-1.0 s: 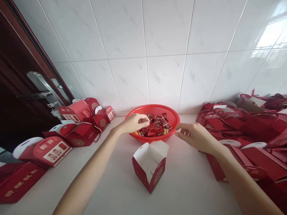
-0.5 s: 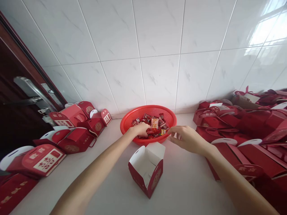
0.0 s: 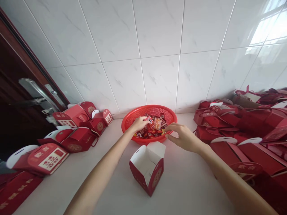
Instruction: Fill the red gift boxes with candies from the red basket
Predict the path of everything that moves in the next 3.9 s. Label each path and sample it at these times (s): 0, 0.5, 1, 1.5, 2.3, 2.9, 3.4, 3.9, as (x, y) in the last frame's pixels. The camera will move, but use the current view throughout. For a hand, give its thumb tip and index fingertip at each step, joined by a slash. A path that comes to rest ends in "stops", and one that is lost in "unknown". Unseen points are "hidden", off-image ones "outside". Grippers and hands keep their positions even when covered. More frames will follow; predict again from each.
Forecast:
handful of red wrapped candies: hidden hidden hidden hidden hidden (160, 110) (163, 112) (164, 115)
left hand: (150, 121)/(148, 124) (150, 127)/(149, 123) (149, 119)/(148, 118) (161, 116)/(161, 115) (155, 117)/(154, 115) (158, 111)/(160, 108) (157, 116)/(158, 114) (136, 125)/(139, 126)
right hand: (167, 134)/(163, 134) (164, 113)/(162, 112) (163, 112)/(162, 111) (166, 110)/(165, 110) (167, 112)/(165, 111) (159, 110)/(162, 114) (162, 111)/(167, 114) (164, 111)/(170, 114)

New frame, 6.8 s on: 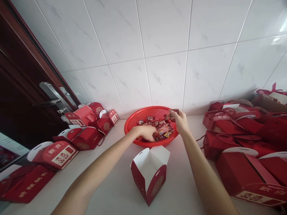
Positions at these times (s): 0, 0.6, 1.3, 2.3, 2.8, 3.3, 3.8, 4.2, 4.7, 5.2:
left hand: (153, 141)/(160, 138) (152, 143)/(161, 141) (160, 126)/(161, 115) (154, 117)/(155, 108) (154, 116)/(155, 112) (153, 118)/(154, 115) (147, 125)/(145, 126) (147, 120)/(147, 119) (150, 130)/(153, 127) (152, 132)/(155, 131)
right hand: (170, 110)/(170, 112) (168, 111)/(169, 114) (168, 111)/(169, 113) (162, 115)/(166, 117) (161, 114)/(164, 116) (160, 114)/(162, 115) (160, 115)/(163, 116) (160, 115)/(162, 116) (160, 116)/(163, 115) (163, 113)/(166, 114)

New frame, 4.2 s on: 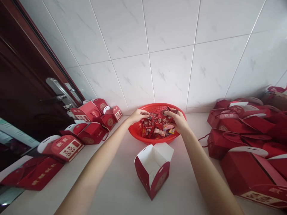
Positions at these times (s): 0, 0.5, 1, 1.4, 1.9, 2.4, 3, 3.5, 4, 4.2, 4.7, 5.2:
handful of red wrapped candies: (170, 112) (170, 112) (172, 112) (178, 113) (181, 112) (180, 112) (179, 111) (179, 111) (178, 111) (177, 112) (173, 113) (168, 111)
orange wrapped candy: hidden hidden hidden hidden hidden hidden hidden hidden (165, 122) (166, 122) (158, 122) (153, 150)
left hand: (150, 117)/(150, 116) (153, 127)/(156, 124) (155, 129)/(158, 128) (155, 119)/(152, 119) (163, 135)/(164, 136) (159, 123)/(157, 120) (166, 137)/(173, 134) (164, 129)/(164, 127) (165, 126)/(164, 125) (165, 123)/(165, 122) (157, 117)/(160, 118) (148, 149)/(154, 151)
right hand: (164, 112)/(166, 112) (164, 112)/(166, 112) (167, 110)/(169, 110) (177, 106)/(179, 108) (182, 106)/(184, 109) (180, 106)/(183, 110) (179, 106)/(182, 110) (178, 106)/(181, 110) (178, 105)/(180, 108) (177, 104)/(178, 108) (169, 105)/(173, 110) (162, 105)/(166, 109)

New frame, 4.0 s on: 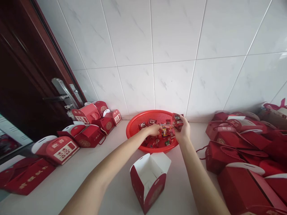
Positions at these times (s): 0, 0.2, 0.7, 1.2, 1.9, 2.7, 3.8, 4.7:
handful of red wrapped candies: (178, 121) (177, 121) (173, 123) (169, 122) (164, 124) (158, 131) (161, 133) (155, 142)
orange wrapped candy: (165, 130) (165, 130) (158, 132) (153, 159) (150, 169) (145, 187) stops
small dark red wrapped candy: hidden hidden hidden hidden hidden (147, 132) (147, 135) (141, 173)
left hand: (164, 134)/(163, 133) (164, 131)/(164, 130) (157, 125)/(160, 127) (146, 158)/(152, 160) (141, 166)/(151, 176) (148, 137)/(149, 138) (144, 135)/(148, 132) (136, 170)/(143, 177)
right hand: (178, 115)/(180, 118) (177, 114)/(178, 117) (170, 115)/(173, 119) (163, 116)/(166, 119) (158, 118)/(162, 122) (149, 131)/(151, 136) (150, 140)/(156, 139) (141, 160)/(150, 153)

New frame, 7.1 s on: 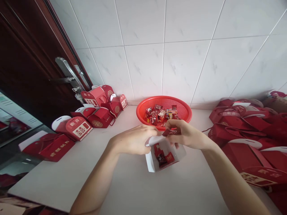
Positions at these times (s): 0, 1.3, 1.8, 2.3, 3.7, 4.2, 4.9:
left hand: (146, 147)/(156, 146) (152, 148)/(161, 144) (153, 148)/(163, 141) (154, 149)/(165, 139) (156, 148)/(165, 142) (156, 150)/(169, 142) (157, 150)/(168, 140)
right hand: (164, 140)/(170, 135) (168, 150)/(163, 159) unknown

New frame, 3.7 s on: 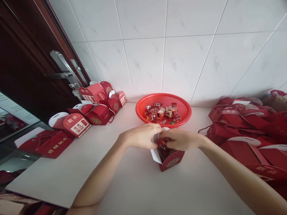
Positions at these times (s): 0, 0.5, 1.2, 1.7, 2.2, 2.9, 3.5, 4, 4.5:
red and silver wrapped candy: (163, 144) (165, 145) (167, 146) (167, 134) (165, 122) (165, 125) (174, 118) (176, 124) (178, 124)
left hand: (156, 145)/(165, 140) (156, 147)/(168, 139) (156, 147)/(168, 138) (165, 140)/(167, 134) (163, 115)/(162, 124) (165, 118)/(163, 126) (172, 123)/(174, 126) (173, 127)/(172, 133) (174, 126)/(172, 133)
right hand: (168, 145)/(164, 148) (173, 152)/(171, 157) (175, 142)/(172, 149) (172, 131)/(170, 132) (169, 129)/(171, 131) (169, 133)/(171, 134) (178, 117)/(178, 122) (181, 116)/(181, 125) (183, 115)/(183, 125)

